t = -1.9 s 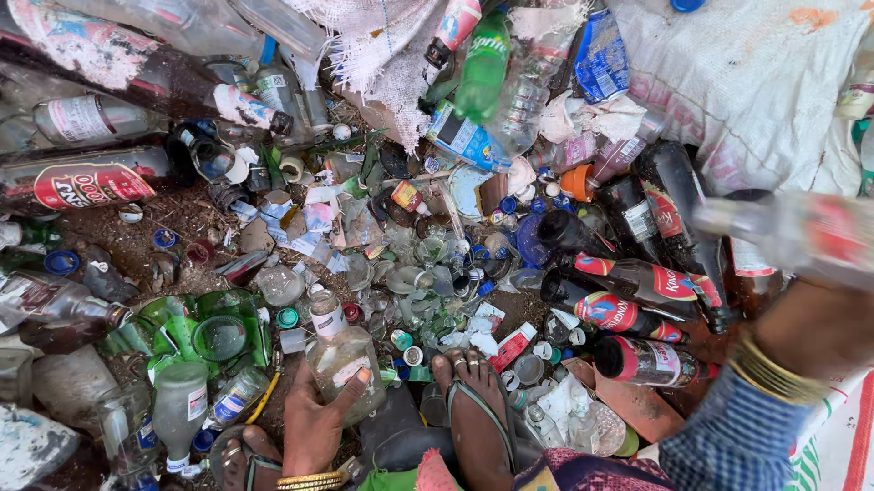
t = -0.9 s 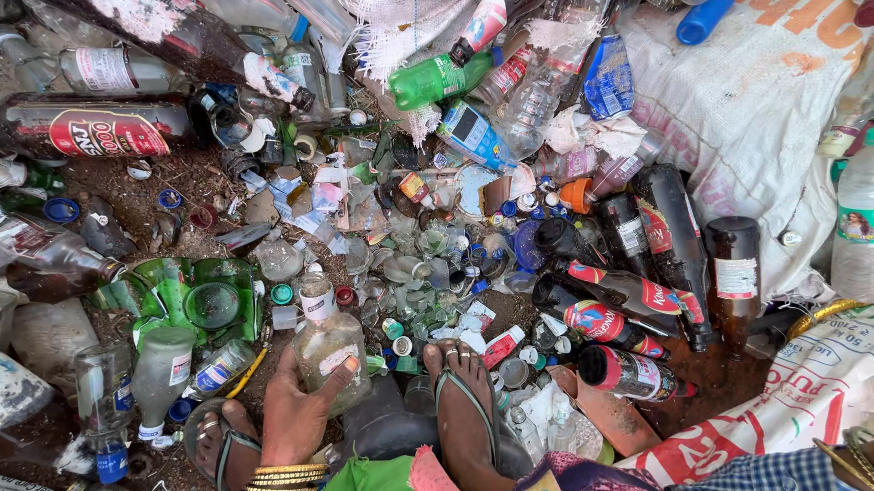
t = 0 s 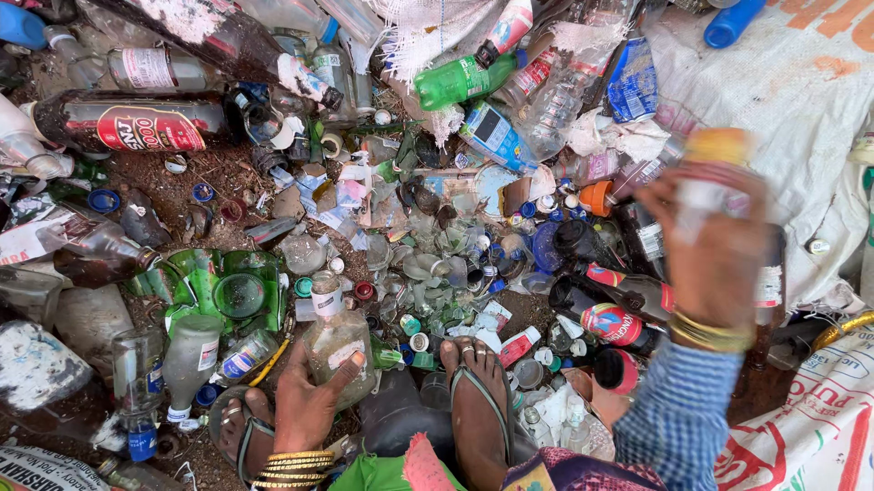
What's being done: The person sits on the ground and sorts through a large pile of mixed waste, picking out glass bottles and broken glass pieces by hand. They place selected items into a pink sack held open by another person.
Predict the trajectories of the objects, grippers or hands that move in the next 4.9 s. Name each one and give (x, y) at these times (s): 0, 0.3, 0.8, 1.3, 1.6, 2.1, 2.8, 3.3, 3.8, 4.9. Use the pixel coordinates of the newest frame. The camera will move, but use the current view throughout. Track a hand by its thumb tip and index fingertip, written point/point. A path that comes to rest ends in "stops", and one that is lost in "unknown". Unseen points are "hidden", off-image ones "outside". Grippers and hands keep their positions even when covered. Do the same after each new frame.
flat clear glass liquor bottle: (339, 352) (345, 346) (346, 351) (352, 347) (347, 352) (341, 344) (368, 355) outside hidden hidden
light blue plastic tube: (496, 138) (496, 138) (496, 138) (496, 138) (496, 138) (496, 138) (487, 182) (485, 171) (484, 162) (484, 162)
left hand: (360, 359)/(338, 329) (364, 357)/(341, 328) (365, 361)/(343, 330) (372, 363)/(352, 328) (365, 362)/(343, 328) (356, 357)/(339, 325) (378, 364)/(355, 341) outside unknown
right hand: (618, 205)/(612, 176) (633, 210)/(612, 178) (507, 194)/(504, 185) (484, 388)/(494, 376) (640, 174)/(639, 161) (551, 163)/(568, 148) (509, 201)/(505, 186) (406, 252)/(393, 242) (491, 275)/(472, 261) (541, 296)/(527, 287)

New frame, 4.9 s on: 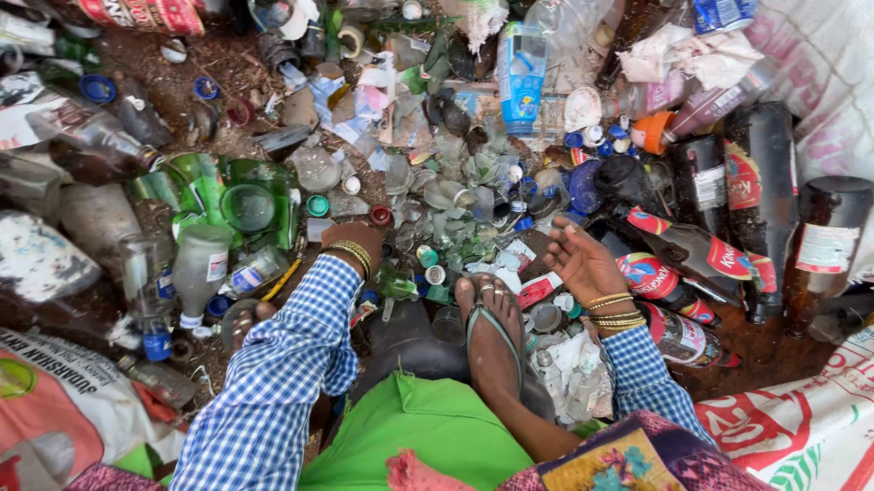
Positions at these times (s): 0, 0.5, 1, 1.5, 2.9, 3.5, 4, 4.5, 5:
round dark blue plastic lid: (584, 187) (584, 187) (584, 187) (584, 187) (584, 187) (597, 174) (589, 177) (491, 216) (432, 284)
left hand: (367, 253)/(363, 252) (365, 273)/(362, 267) (408, 290)/(384, 274) (388, 260)/(373, 248) (548, 247)/(539, 242) (459, 210)/(460, 206) (395, 294)/(403, 288) (409, 271)/(413, 268) (427, 274)/(418, 245)
right hand: (573, 232)/(559, 222) (557, 253)/(542, 243) (548, 267)/(533, 256) (551, 264)/(536, 254) (688, 247)/(682, 235) (600, 194)/(595, 175) (597, 182)/(588, 172) (532, 249)/(533, 235) (475, 301)/(463, 297)

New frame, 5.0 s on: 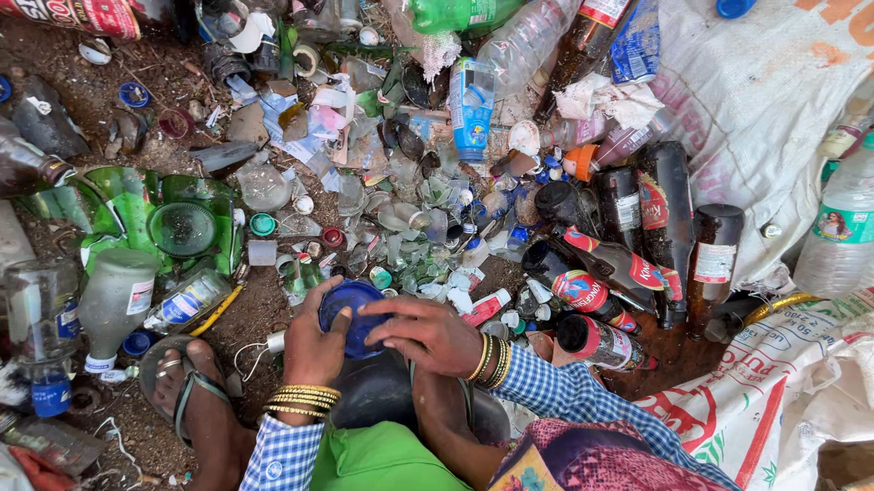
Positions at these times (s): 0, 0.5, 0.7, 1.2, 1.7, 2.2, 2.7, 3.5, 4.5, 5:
round dark blue plastic lid: (354, 318) (320, 292) (322, 285) (336, 273) (342, 280) (352, 270) (343, 269) (344, 273) (349, 271) (363, 273)
bunch of clear broken glass pieces: hidden hidden (396, 224) (329, 302) (342, 270) (344, 269) (342, 269) (342, 272) (336, 274) (349, 279)
left hand: (347, 308)/(337, 277) (300, 286)/(294, 269) (299, 284)/(301, 272) (302, 281)/(305, 266) (307, 282)/(311, 266) (314, 273)/(325, 257) (302, 273)/(317, 256) (302, 275)/(318, 259) (314, 276)/(331, 260) (326, 276)/(340, 258)
right hand: (395, 335)/(382, 332) (424, 236)/(408, 220) (418, 243)/(411, 221) (376, 276)/(367, 266) (426, 219)/(417, 194) (367, 309)/(363, 274) (446, 214)/(436, 184) (441, 224)/(444, 206) (351, 299)/(330, 275) (371, 283)/(355, 262)

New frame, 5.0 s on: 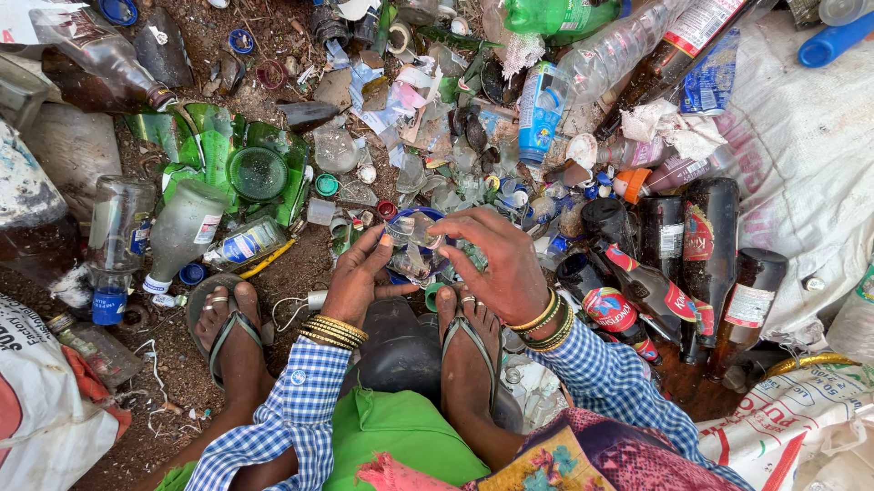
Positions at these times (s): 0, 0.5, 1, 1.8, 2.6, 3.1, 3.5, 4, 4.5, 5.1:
round dark blue plastic lid: (418, 244) (427, 229) (419, 232) (369, 219) (371, 212) (375, 212) (376, 213) (376, 213) (377, 214) (416, 228)
bunch of clear broken glass pieces: (414, 245) (424, 229) (418, 233) (368, 222) (367, 214) (369, 212) (371, 214) (370, 213) (372, 214) (415, 235)
left hand: (387, 238)/(399, 224) (396, 238)/(407, 217) (377, 231)/(396, 218) (334, 224)/(348, 212) (333, 225)/(344, 204) (335, 225)/(342, 205) (338, 223)/(347, 204) (339, 224)/(347, 205) (340, 226)/(342, 208) (378, 236)/(389, 217)
right hand: (445, 253)/(435, 229) (407, 259)/(420, 233) (491, 224)/(497, 213) (464, 228)/(470, 221) (468, 233)/(459, 211) (460, 261)/(443, 209) (460, 259)/(443, 210) (468, 257)/(448, 216) (470, 237)/(470, 211) (427, 277)/(426, 241)

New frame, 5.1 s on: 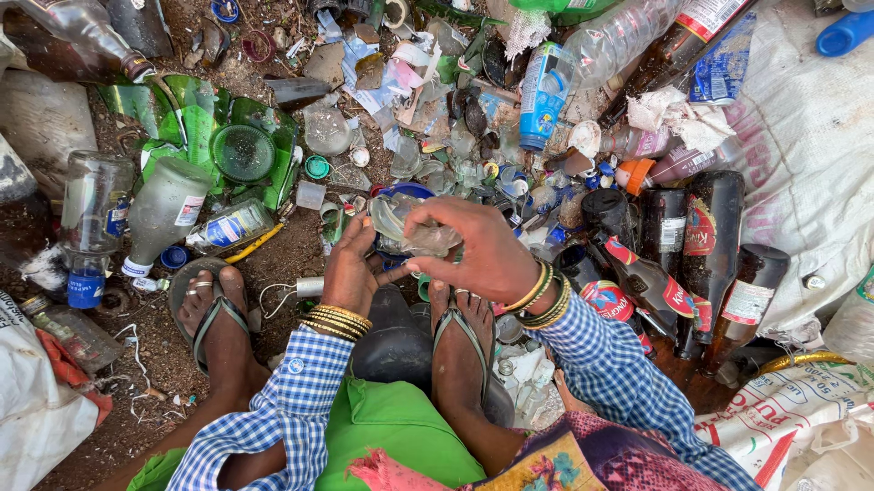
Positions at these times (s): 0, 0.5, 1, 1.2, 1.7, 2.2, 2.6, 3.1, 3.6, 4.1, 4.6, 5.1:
round dark blue plastic lid: (407, 218) (413, 221) (406, 212) (390, 197) (376, 188) (362, 188) (364, 189) (365, 190) (376, 193) stops
bunch of clear broken glass pieces: (406, 225) (406, 225) (398, 220) (379, 202) (361, 196) (347, 197) (349, 198) (350, 199) (362, 201) stops
left hand: (368, 226)/(379, 207) (375, 228)/(390, 206) (363, 222)/(375, 199) (346, 214)/(358, 188) (326, 209)/(338, 183) (315, 210)/(326, 184) (317, 210)/(327, 184) (315, 210)/(328, 186) (328, 209)/(339, 186) stops
right hand: (416, 268)/(415, 232) (403, 267)/(394, 211) (462, 215)/(468, 179) (476, 205)/(478, 181) (470, 205)/(454, 179) (452, 201)/(431, 157) (439, 223)/(433, 183) (469, 200)/(472, 183) (465, 191)/(466, 157) (447, 215)/(454, 168) (441, 225)/(433, 182) (441, 225)/(435, 190)

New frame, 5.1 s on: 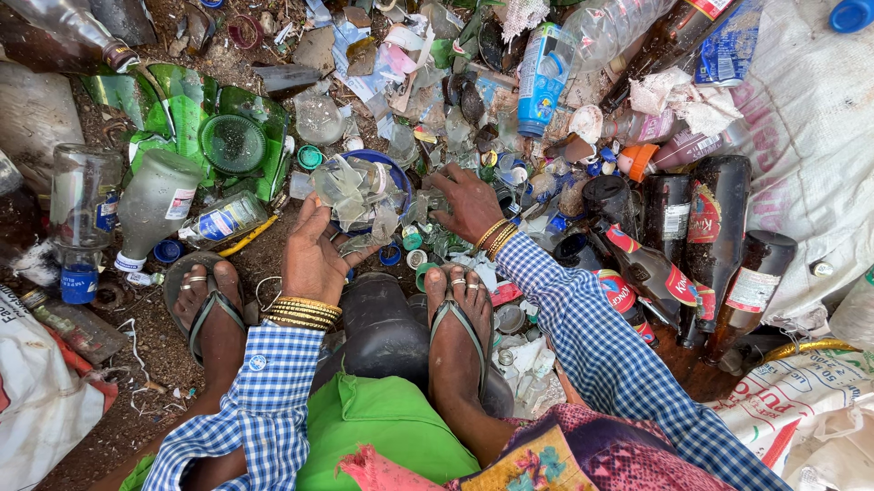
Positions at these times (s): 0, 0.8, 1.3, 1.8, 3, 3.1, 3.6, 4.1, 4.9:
round dark blue plastic lid: (371, 188) (376, 193) (384, 197) (335, 162) (329, 169) (329, 170) (332, 172) (331, 174) (350, 182)
bunch of clear broken glass pieces: (359, 195) (365, 202) (367, 209) (322, 186) (316, 191) (316, 192) (319, 193) (319, 193) (340, 204)
left hand: (323, 207)/(333, 182) (334, 211)/(342, 186) (342, 213)/(355, 186) (279, 191)/(296, 167) (272, 197)/(288, 171) (272, 197)/(289, 172) (276, 197)/(289, 173) (277, 201)/(296, 177) (302, 206)/(311, 183)
right hand: (437, 218)/(430, 183) (434, 229)/(426, 209) (416, 243)/(365, 226) (436, 203)/(425, 185) (399, 237)/(397, 187) (400, 239)/(398, 192) (405, 237)/(395, 198) (401, 240)/(388, 211) (391, 258)/(388, 224)

